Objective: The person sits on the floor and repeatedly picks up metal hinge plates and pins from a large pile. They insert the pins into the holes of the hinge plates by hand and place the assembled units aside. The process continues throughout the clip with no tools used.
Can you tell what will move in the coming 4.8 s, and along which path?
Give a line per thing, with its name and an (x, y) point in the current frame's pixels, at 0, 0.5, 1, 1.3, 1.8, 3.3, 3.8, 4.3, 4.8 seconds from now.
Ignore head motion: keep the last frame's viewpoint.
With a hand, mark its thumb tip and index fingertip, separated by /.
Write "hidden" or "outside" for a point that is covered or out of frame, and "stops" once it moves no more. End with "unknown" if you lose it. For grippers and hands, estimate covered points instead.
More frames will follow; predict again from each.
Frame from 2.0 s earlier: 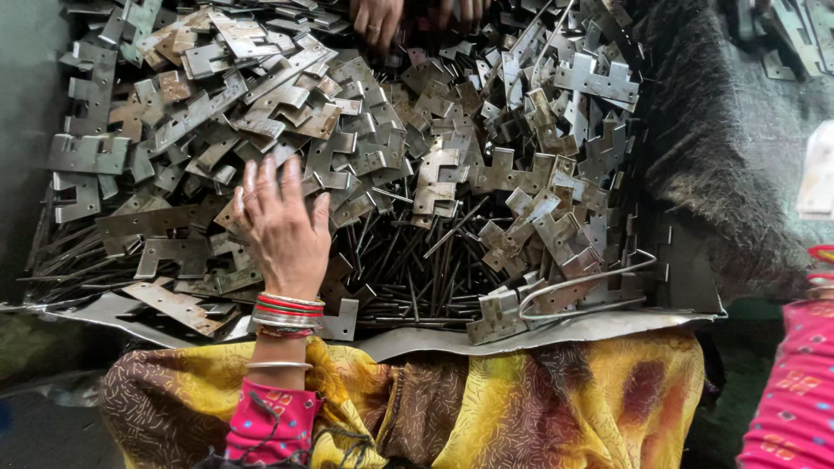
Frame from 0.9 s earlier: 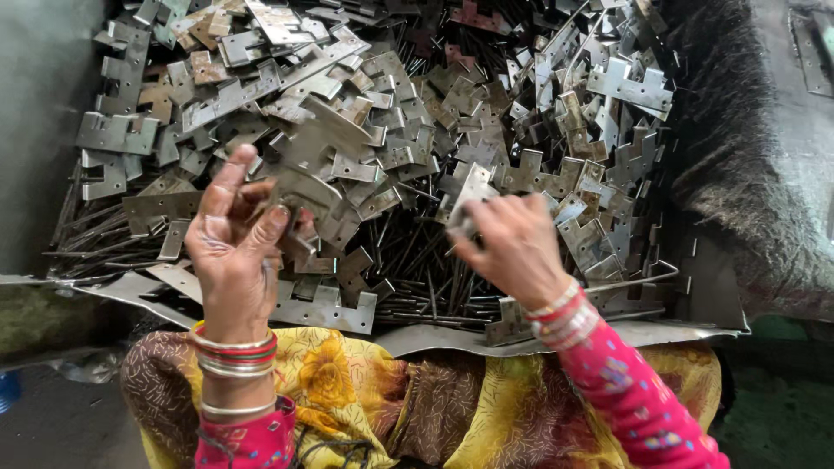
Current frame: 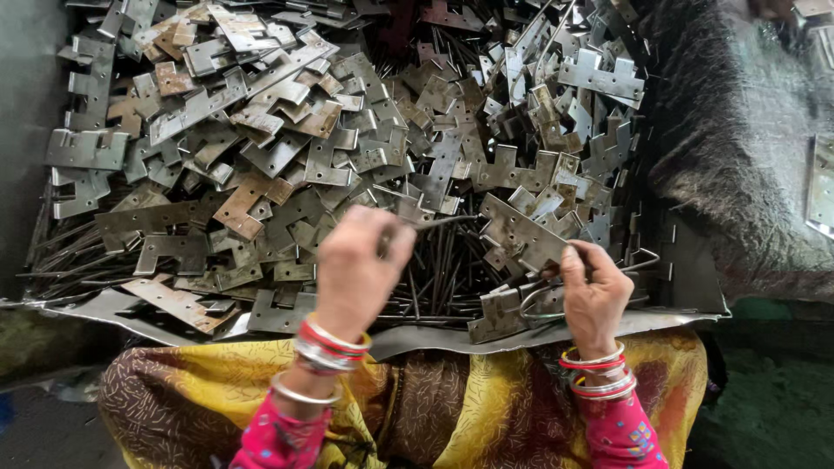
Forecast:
notched metal hinge plate: (391, 234) (376, 257) (437, 270) (457, 271) (781, 155) hidden hidden hidden hidden
notched metal hinge plate: (525, 234) (424, 298) (436, 270) (457, 271) (783, 155) hidden hidden hidden hidden
steel hinge pin: (443, 221) (397, 256) (454, 262) (482, 260) hidden hidden hidden hidden hidden
notched metal hinge plate: hidden hidden hidden hidden (248, 210) (413, 222) (408, 228) (340, 250) (403, 271)
notched metal hinge plate: hidden hidden hidden hidden hidden (520, 214) (525, 227) (520, 240) (403, 275)
left hand: (404, 233)/(396, 230) (343, 221)/(401, 222) (412, 232)/(415, 219) (286, 229)/(235, 183) (197, 218)/(212, 229) (398, 238)/(395, 231) (408, 248)/(395, 232) (354, 217)/(374, 216) (376, 234)/(427, 238)
right hand: (570, 248)/(569, 244) (437, 308)/(439, 283) (460, 293)/(450, 274) (481, 291)/(473, 270) (782, 190)/(790, 177) (537, 214)/(540, 186) (552, 245)/(560, 228) (548, 237)/(550, 241) (419, 264)/(416, 235)

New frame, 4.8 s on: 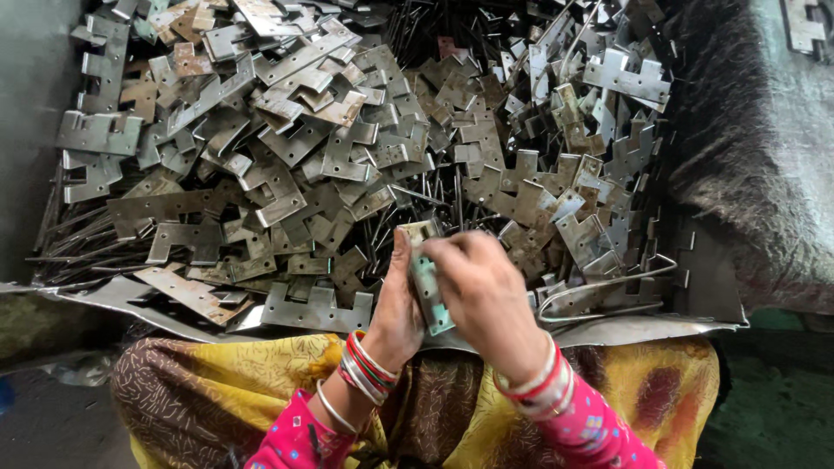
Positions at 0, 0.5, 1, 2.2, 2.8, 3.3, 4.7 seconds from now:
notched metal hinge plate: (425, 276) (444, 280) (487, 281) (833, 118) (833, 118) (833, 118) hidden
notched metal hinge plate: (431, 284) (444, 280) (487, 281) (833, 118) (833, 118) (833, 118) hidden
notched metal hinge plate: (317, 309) (317, 309) (315, 292) (293, 244) (423, 281) (368, 244) (486, 259)
notched metal hinge plate: hidden hidden hidden hidden (589, 230) (551, 286) (485, 259)
steel hinge pin: hidden hidden hidden hidden hidden (386, 268) (503, 254)
left hand: (394, 235)/(445, 241) (445, 246)/(467, 242) (385, 292)/(378, 286) (263, 201)/(293, 213) (428, 291)/(445, 285) (373, 221)/(389, 212) (397, 246)/(392, 239)
right hand: (440, 269)/(438, 239) (470, 294)/(462, 272) (507, 286)/(506, 269) (513, 332)/(503, 292) (588, 223)/(599, 224) (536, 284)/(534, 256) (503, 280)/(498, 262)

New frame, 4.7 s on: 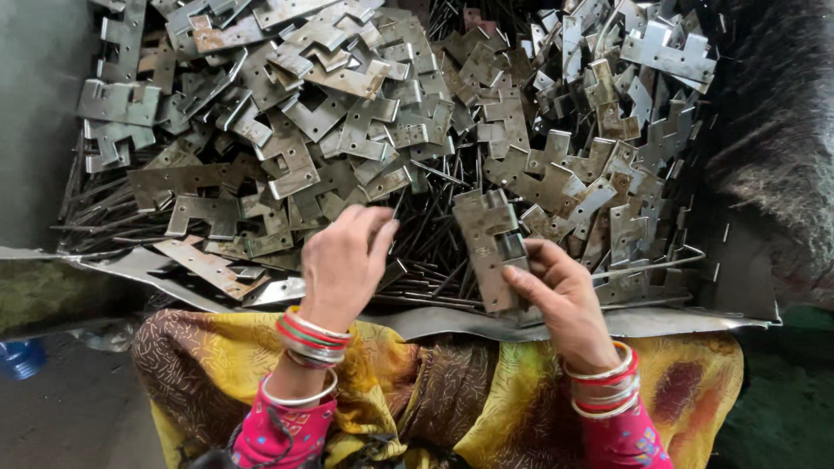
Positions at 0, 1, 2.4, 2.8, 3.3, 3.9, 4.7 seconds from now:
notched metal hinge plate: (493, 250) outside outside outside hidden hidden hidden
notched metal hinge plate: (493, 250) outside outside outside hidden hidden hidden
notched metal hinge plate: hidden (463, 230) (423, 222) (447, 268) (418, 263) (422, 263) (482, 259)
notched metal hinge plate: hidden hidden (557, 215) (559, 226) (552, 259) (422, 263) (482, 259)
left hand: (401, 234)/(396, 226) (406, 244)/(419, 230) (438, 245)/(432, 242) (439, 286)/(426, 273) (433, 233)/(442, 226) (370, 222)/(444, 227) (413, 210)/(396, 189)
right hand: (510, 272)/(505, 252) outside (545, 208)/(565, 201) (556, 226)/(572, 216) (544, 230)/(555, 213) (477, 251)/(482, 232) (504, 274)/(495, 248)

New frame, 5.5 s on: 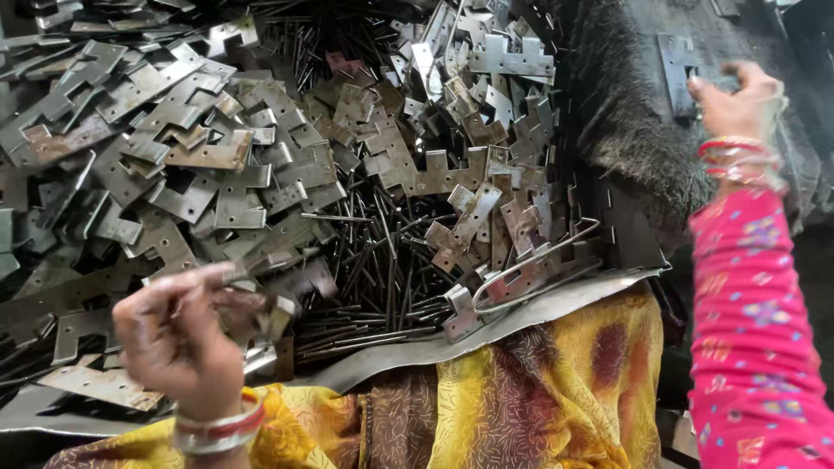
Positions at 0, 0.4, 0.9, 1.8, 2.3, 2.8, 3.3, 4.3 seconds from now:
notched metal hinge plate: (680, 74) (666, 84) hidden hidden hidden hidden hidden hidden
notched metal hinge plate: (680, 74) (666, 84) hidden hidden hidden hidden hidden hidden
notched metal hinge plate: (261, 313) (237, 264) (352, 278) (307, 302) (324, 310) (323, 311) (394, 277) (683, 72)
notched metal hinge plate: hidden hidden (479, 203) (379, 256) (412, 222) (323, 311) (394, 277) (683, 72)
steel hinge pin: hidden hidden hidden (300, 273) (329, 295) (359, 289) (421, 259) hidden
left hand: (210, 276)/(201, 275) (232, 286)/(216, 237) (370, 289)/(357, 288) (328, 273)/(344, 269) (355, 304)/(350, 252) (314, 271)/(351, 254) (301, 292)/(296, 291) (254, 301)/(260, 267)
right hand: (696, 82)/(723, 61) (473, 202)/(491, 175) (466, 211)/(498, 176) (402, 273)/(408, 231) (422, 246)/(424, 220) (380, 299)/(378, 273) (429, 281)/(428, 265) (501, 224)/(502, 205)

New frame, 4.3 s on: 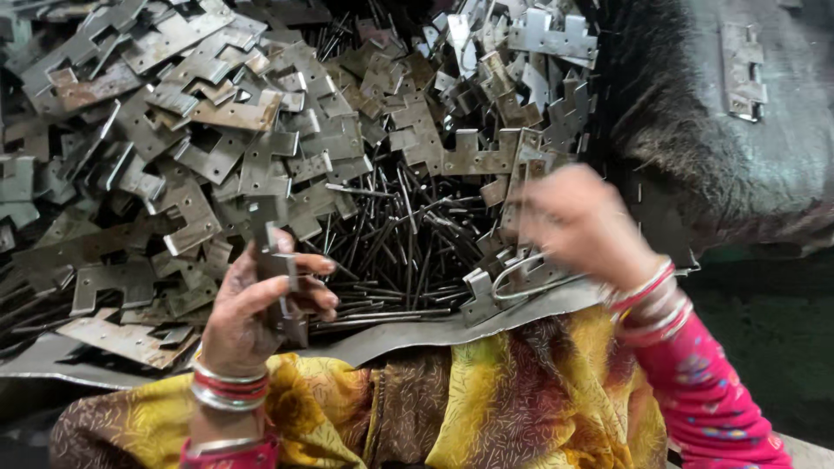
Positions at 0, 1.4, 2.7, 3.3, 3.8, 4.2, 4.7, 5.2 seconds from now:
notched metal hinge plate: (278, 271) (288, 284) (399, 275) (778, 55) (720, 61) (720, 61) hidden hidden
notched metal hinge plate: hidden (390, 279) (399, 275) (778, 55) (720, 61) (720, 61) hidden hidden
steel hinge pin: hidden (334, 311) (428, 258) hidden hidden hidden hidden hidden
notched metal hinge plate: hidden hidden (258, 270) (196, 259) (329, 298) (369, 276) (364, 288) (352, 280)
rusty metal hinge plate: hidden hidden hidden (440, 244) (440, 244) (412, 235) (450, 243) (407, 226)
left hand: (280, 276)/(287, 243) (298, 245)/(324, 233) (283, 279)/(299, 265) (151, 234)/(165, 222) (311, 243)/(354, 252) (366, 286)/(357, 280) (373, 303)/(361, 289) (340, 250)/(368, 240)
right hand: (529, 218)/(532, 199) (412, 290)/(425, 266) (430, 287)/(426, 272) (788, 61)/(795, 51) (524, 175)/(531, 169) (422, 254)/(441, 237) (433, 245)/(452, 242) (413, 248)/(424, 240)

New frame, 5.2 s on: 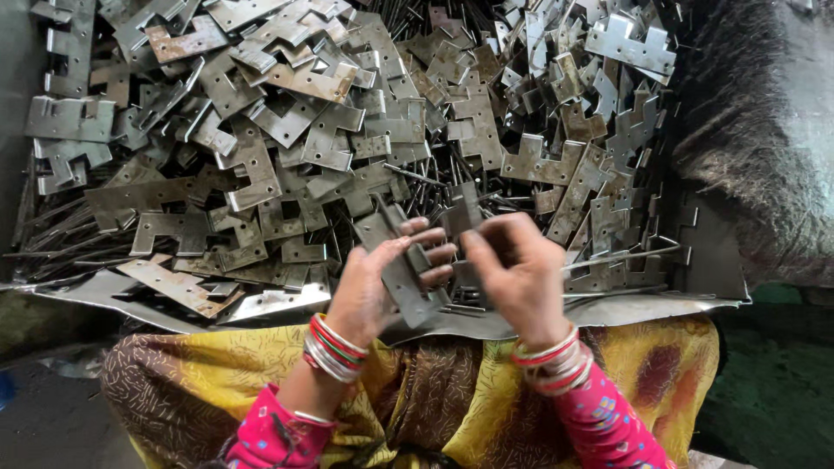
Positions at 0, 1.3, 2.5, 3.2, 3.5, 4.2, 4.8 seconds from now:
notched metal hinge plate: (399, 264) outside hidden hidden hidden hidden hidden
rusty metal hinge plate: (465, 219) outside hidden hidden hidden hidden hidden
notched metal hinge plate: hidden (352, 186) (347, 211) (383, 210) (392, 251) (439, 262) outside
notched metal hinge plate: (541, 160) (541, 160) (549, 172) (504, 230) (470, 217) (439, 262) outside
steel hinge pin: hidden hidden hidden (405, 248) (394, 245) (458, 254) hidden
left hand: (392, 234)/(418, 227) (322, 189)/(315, 189) (384, 223)/(381, 225) (406, 232)/(412, 228) (385, 218)/(414, 213) (380, 206)/(371, 180) (376, 197)/(373, 180)
right hand: (465, 242)/(476, 235) outside (526, 190)/(532, 174) (525, 249)/(529, 233) (476, 259)/(480, 237) (461, 278)/(450, 264) outside

